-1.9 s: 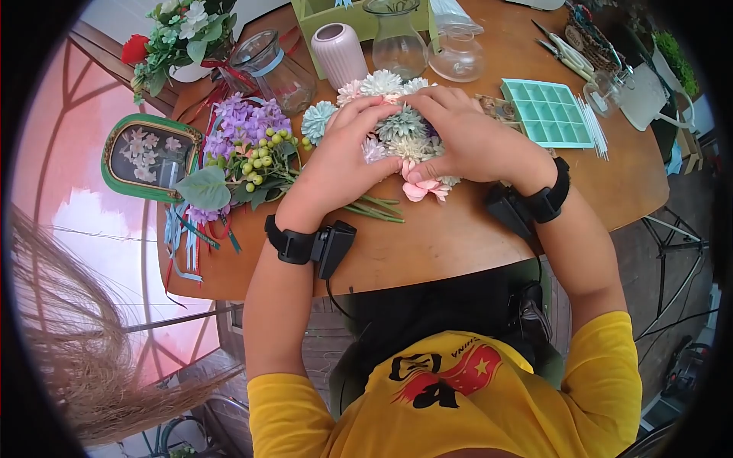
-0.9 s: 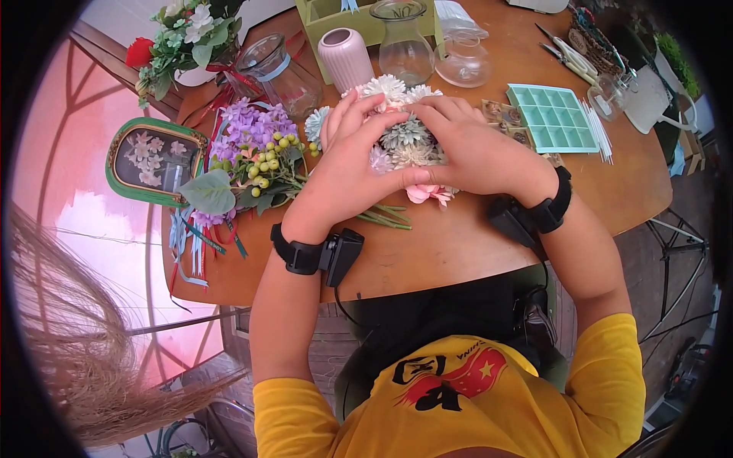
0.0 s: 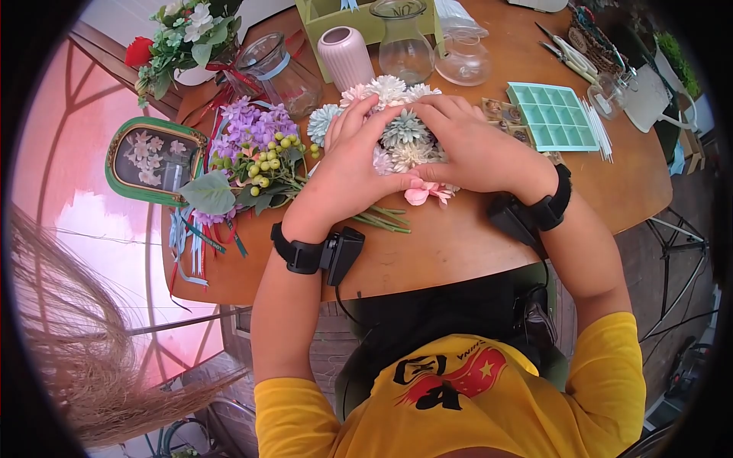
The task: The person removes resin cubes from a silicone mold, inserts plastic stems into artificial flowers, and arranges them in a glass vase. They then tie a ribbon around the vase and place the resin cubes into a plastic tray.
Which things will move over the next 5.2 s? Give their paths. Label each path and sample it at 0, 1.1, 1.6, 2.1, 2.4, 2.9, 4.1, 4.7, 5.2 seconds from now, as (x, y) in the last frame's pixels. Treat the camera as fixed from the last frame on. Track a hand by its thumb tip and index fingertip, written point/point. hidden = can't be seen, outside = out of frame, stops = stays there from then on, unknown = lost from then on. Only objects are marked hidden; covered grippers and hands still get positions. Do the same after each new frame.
left hand: (414, 182)/(398, 109) (409, 180)/(393, 108) (407, 179)/(389, 108) (407, 180)/(388, 108) (406, 180)/(387, 107) (405, 180)/(388, 108) (406, 181)/(392, 109) (397, 136)/(386, 95) (495, 257)/(502, 253)
right hand: (421, 173)/(413, 107) (421, 172)/(411, 107) (418, 173)/(410, 107) (416, 171)/(408, 108) (416, 173)/(409, 107) (413, 172)/(406, 108) (416, 171)/(406, 107) (490, 85)/(481, 52) (519, 116)/(519, 107)

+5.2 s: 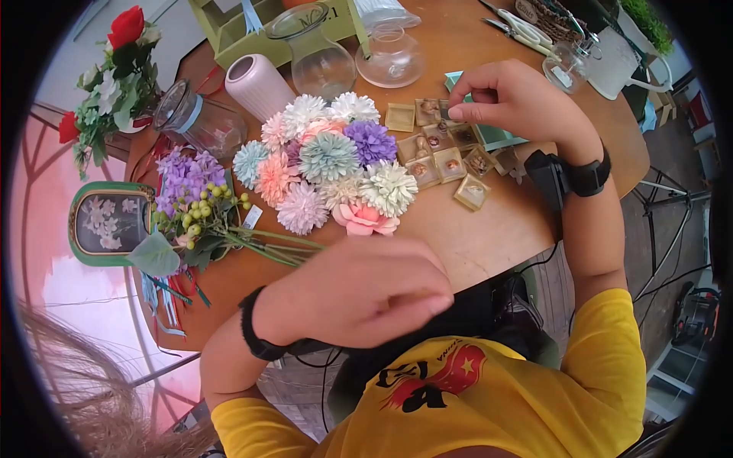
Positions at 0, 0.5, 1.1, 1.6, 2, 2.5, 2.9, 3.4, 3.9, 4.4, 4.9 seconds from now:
mint green compartment tray: (490, 114) (490, 114) (489, 106) (475, 111) (465, 128) (468, 130) (473, 130) (470, 134) (469, 136) (462, 135) (462, 135)
left hand: (431, 301)/(439, 297) (445, 279)/(445, 277) (438, 265)/(441, 266) (434, 278)/(439, 277) (428, 287)/(442, 272) (434, 279)/(450, 265) (428, 278)/(444, 268) (427, 277)/(443, 268) (441, 272)/(455, 264) stops
right hand: (457, 116)/(457, 103) (460, 120)/(451, 96) (484, 104)/(481, 91) (462, 106)/(464, 100) (447, 116)/(453, 110) (442, 117)/(452, 113) (497, 69)/(502, 63) (487, 98)/(492, 92) (485, 98)/(490, 88) (425, 176)/(403, 148) (419, 184)/(395, 150)

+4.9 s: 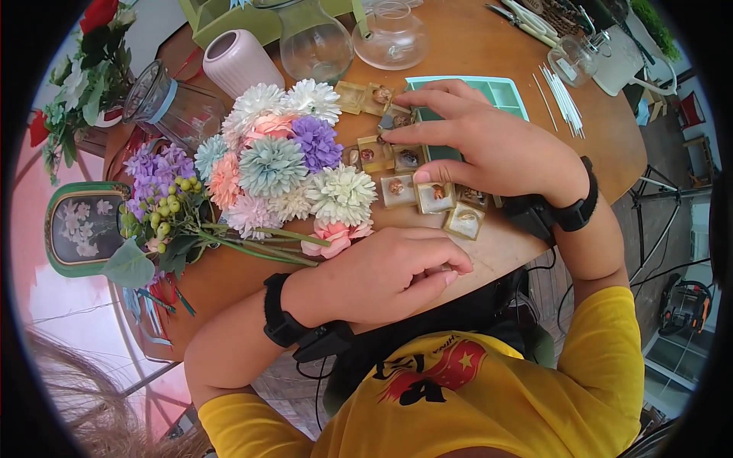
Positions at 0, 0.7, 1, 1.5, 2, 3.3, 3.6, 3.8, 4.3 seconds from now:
resin cube with dark shell: (397, 120) (409, 118) (416, 99) (511, 84) (507, 92) hidden hidden (481, 85) (481, 85)
resin cube with tan shell: (378, 98) (378, 98) (378, 98) (378, 98) (378, 98) (378, 99) (451, 87) (512, 103) (505, 146)
right hand: (423, 178)/(396, 139) (428, 180)/(407, 144) (447, 137)/(424, 110) (526, 93)/(504, 62) (516, 102)/(500, 75) (408, 152)/(384, 118) (475, 117)/(457, 98) (530, 128)/(521, 118) (510, 126)/(511, 108)

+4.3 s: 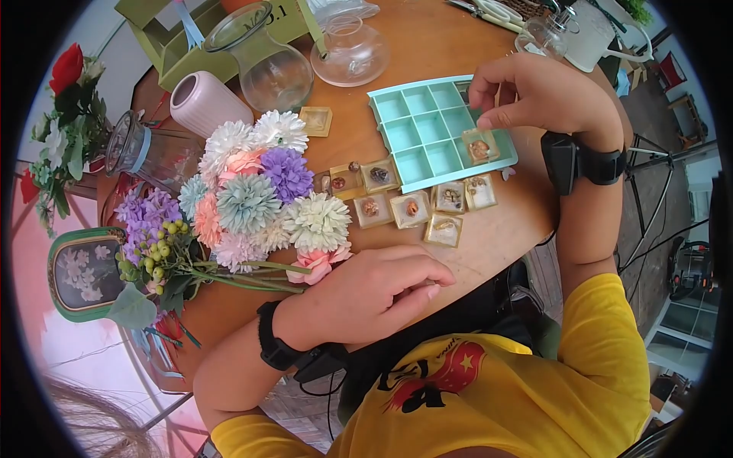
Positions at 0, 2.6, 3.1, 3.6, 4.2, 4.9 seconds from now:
resin cube with tan shell: (480, 147) (465, 112) stops
right hand: (483, 126)/(483, 106) (480, 123)/(474, 97) (479, 122)/(480, 110) (468, 98)/(454, 74) (465, 76)/(455, 60) (457, 70)/(459, 70)

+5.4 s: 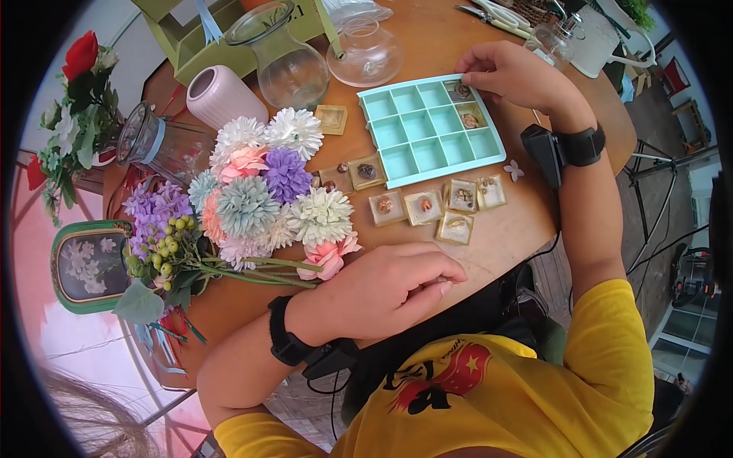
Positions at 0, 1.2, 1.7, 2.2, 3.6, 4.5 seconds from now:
plain amber resin cube: (331, 119) (331, 119) (331, 119) (332, 119) (490, 141) (485, 144)
right hand: (464, 76)/(462, 76) (460, 76)/(454, 71) (459, 57)/(451, 50) (344, 131)/(324, 107) (498, 163)/(489, 126) (494, 151)/(488, 141)

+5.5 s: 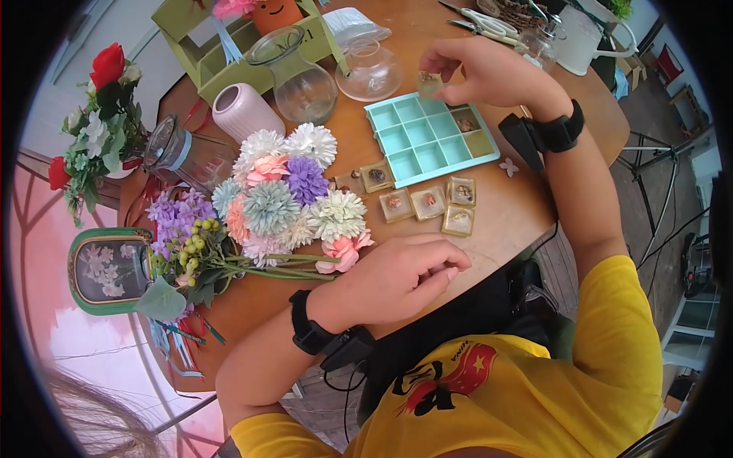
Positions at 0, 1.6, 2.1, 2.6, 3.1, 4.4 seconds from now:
resin cube with pale shell: (429, 85) (430, 103) (430, 104) (430, 105) hidden hidden
resin cube with striped shell: (462, 191) (462, 191) (462, 191) (462, 191) (462, 191) (441, 118)
right hand: (445, 94)/(434, 71) (449, 107)/(445, 97) (447, 104)/(440, 98) (446, 106)/(438, 100) (477, 193)/(451, 164) (457, 129)/(430, 108)

